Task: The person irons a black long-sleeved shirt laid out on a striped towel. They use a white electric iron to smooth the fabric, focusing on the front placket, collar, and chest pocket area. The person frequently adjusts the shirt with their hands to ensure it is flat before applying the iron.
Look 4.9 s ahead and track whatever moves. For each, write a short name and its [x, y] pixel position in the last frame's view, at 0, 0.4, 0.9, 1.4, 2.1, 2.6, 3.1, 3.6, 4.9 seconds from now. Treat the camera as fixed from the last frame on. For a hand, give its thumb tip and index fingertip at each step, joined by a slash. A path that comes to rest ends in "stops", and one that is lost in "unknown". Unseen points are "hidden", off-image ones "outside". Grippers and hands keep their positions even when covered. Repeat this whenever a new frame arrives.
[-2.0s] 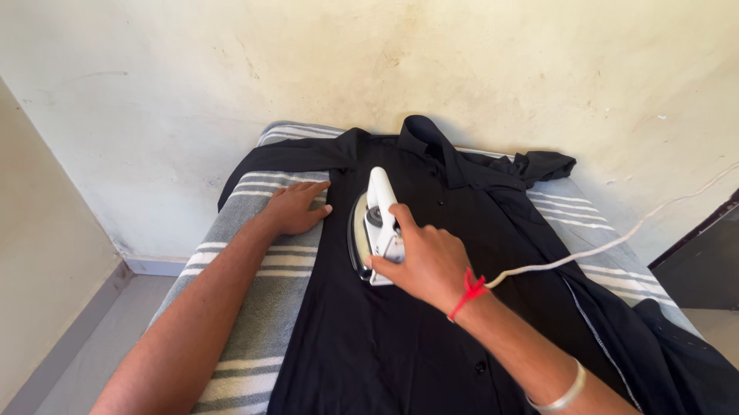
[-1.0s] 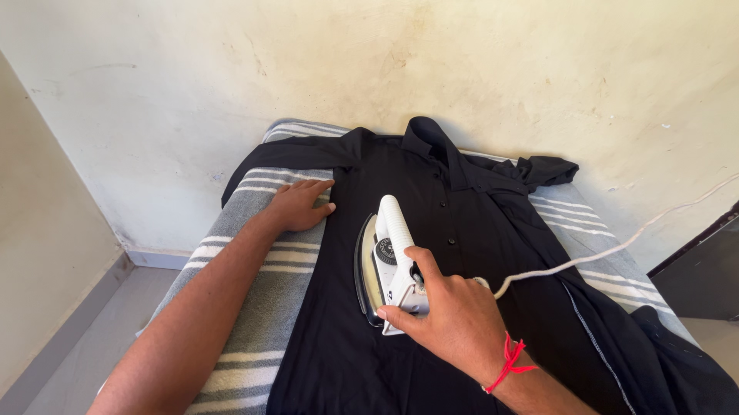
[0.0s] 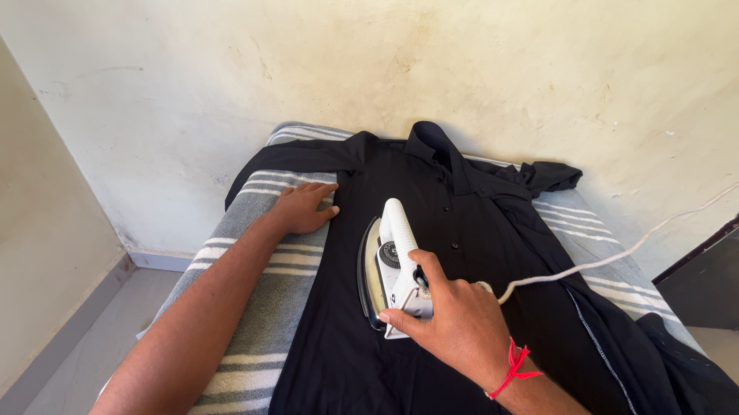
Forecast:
white electric iron: [390, 270] [391, 248] [397, 194] [423, 283] [400, 324] [401, 320] [399, 383] [398, 281] [410, 229]
right hand: [385, 315]/[411, 253] [384, 285]/[411, 232] [400, 214]/[415, 176] [434, 331]/[450, 269] [471, 351]/[446, 289] [470, 334]/[456, 283] [483, 383]/[455, 329] [460, 296]/[445, 249] [448, 250]/[463, 224]

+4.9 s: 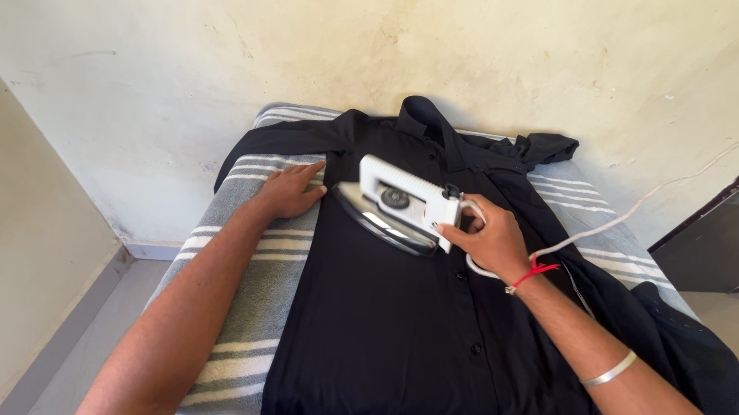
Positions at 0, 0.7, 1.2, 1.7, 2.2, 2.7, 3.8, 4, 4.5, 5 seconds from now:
white electric iron: [401, 207] [392, 180] [382, 141] [384, 142] [394, 200] [369, 158] [352, 182] [352, 182] [377, 239] [433, 216]
right hand: [440, 228]/[455, 201] [398, 209]/[408, 161] [381, 164]/[400, 125] [380, 161]/[401, 133] [396, 234]/[426, 179] [362, 177]/[384, 136] [358, 211]/[372, 161] [358, 212]/[373, 163] [403, 286]/[408, 220] [459, 263]/[481, 212]

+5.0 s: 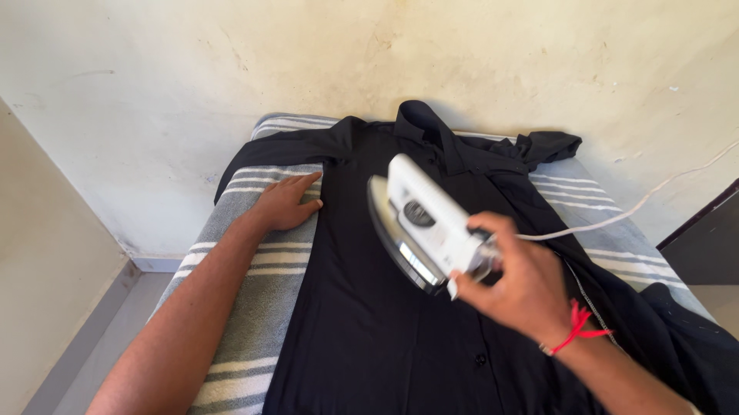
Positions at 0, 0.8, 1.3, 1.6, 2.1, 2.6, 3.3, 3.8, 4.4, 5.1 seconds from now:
white electric iron: [425, 227] [590, 154] [640, 123] [609, 139] [609, 163] [641, 190] stops
black long-sleeved shirt: [448, 277] [448, 277] [448, 277] [465, 248] [468, 255] [469, 250] [476, 257] [476, 257] [476, 257] [470, 243]
left hand: [319, 204]/[317, 171] [380, 180]/[374, 151] [594, 232]/[574, 195] [637, 282]/[627, 266] [625, 290]/[613, 275] [640, 292]/[622, 290] [638, 293]/[625, 264] [410, 196]/[402, 184] [436, 191]/[425, 178] [495, 175]/[500, 158]
right hand: [455, 274]/[474, 220] [599, 188]/[639, 151] [632, 163]/[685, 149] [606, 177]/[644, 167] [620, 206]/[633, 210] [628, 239]/[626, 241] [629, 240]/[640, 231] [605, 229]/[613, 219] [599, 271]/[603, 246] [632, 301]/[634, 285]

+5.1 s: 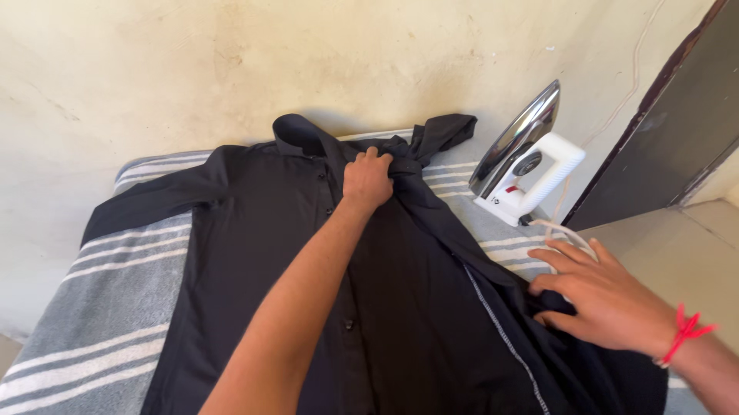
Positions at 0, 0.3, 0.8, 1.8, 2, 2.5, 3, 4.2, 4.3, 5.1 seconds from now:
black long-sleeved shirt: [358, 282] [359, 285] [356, 292] [343, 270] [340, 266] [336, 259] [337, 259] [330, 263] [329, 261] [324, 256]
left hand: [387, 181]/[387, 161] [378, 171]/[384, 160] [339, 146]/[347, 140] [305, 153]/[307, 147] [317, 159]/[301, 154] [302, 145]/[292, 121] [307, 150]/[298, 123] [311, 160]/[304, 155] [305, 146]/[299, 141] [306, 132]/[298, 127]
right hand: [541, 311]/[539, 290] [565, 302]/[572, 298] [621, 359]/[623, 335] [395, 241]/[394, 218] [378, 212]/[375, 198] [370, 157]/[374, 142] [363, 150]/[371, 141] [372, 289]/[351, 262] [373, 290]/[352, 262] [343, 308]/[326, 273]

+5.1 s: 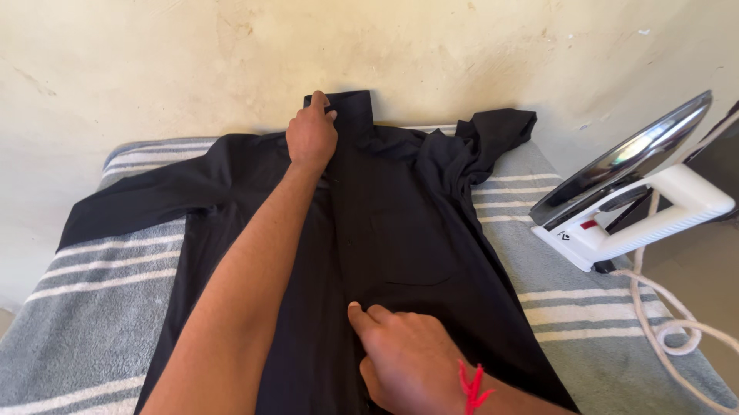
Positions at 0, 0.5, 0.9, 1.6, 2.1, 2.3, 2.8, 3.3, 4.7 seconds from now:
black long-sleeved shirt: [352, 277] [355, 277] [348, 274] [352, 275] [356, 276] [358, 280] [347, 286] [354, 329] [367, 368]
left hand: [334, 113]/[326, 105] [325, 134]/[332, 100] [328, 129]/[330, 115] [339, 119]/[324, 115] [336, 116]/[326, 112] [338, 121]/[328, 108] [335, 157]/[314, 151] [352, 234]/[335, 211] [342, 247]/[332, 207]
right hand: [377, 359]/[356, 306] [333, 390]/[359, 308] [360, 340]/[351, 311] [350, 343]/[346, 313] [378, 386]/[363, 347] outside/[361, 360] outside outside outside

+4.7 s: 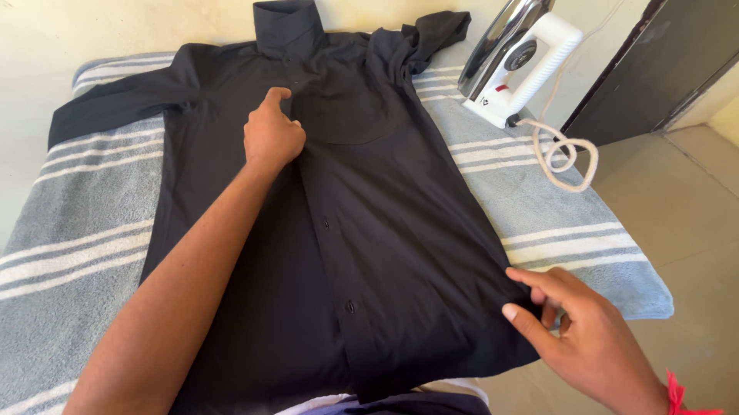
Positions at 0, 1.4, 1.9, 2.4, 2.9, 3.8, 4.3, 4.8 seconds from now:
black long-sleeved shirt: [321, 202] [312, 210] [315, 206] [332, 191] [323, 195] [321, 192] [320, 197] [312, 213]
left hand: [296, 126]/[285, 94] [297, 108]/[283, 82] [299, 120]/[285, 94] [322, 105]/[309, 69] [419, 107]/[426, 103] [397, 155]/[392, 119] [322, 176]/[314, 152] [310, 171]/[309, 148]
right hand: [508, 312]/[508, 272] [409, 393]/[409, 381] outside/[359, 412] [498, 309]/[522, 257] [528, 328]/[541, 274] [531, 318]/[534, 274] [364, 411]/[371, 380] [358, 374]/[346, 361]

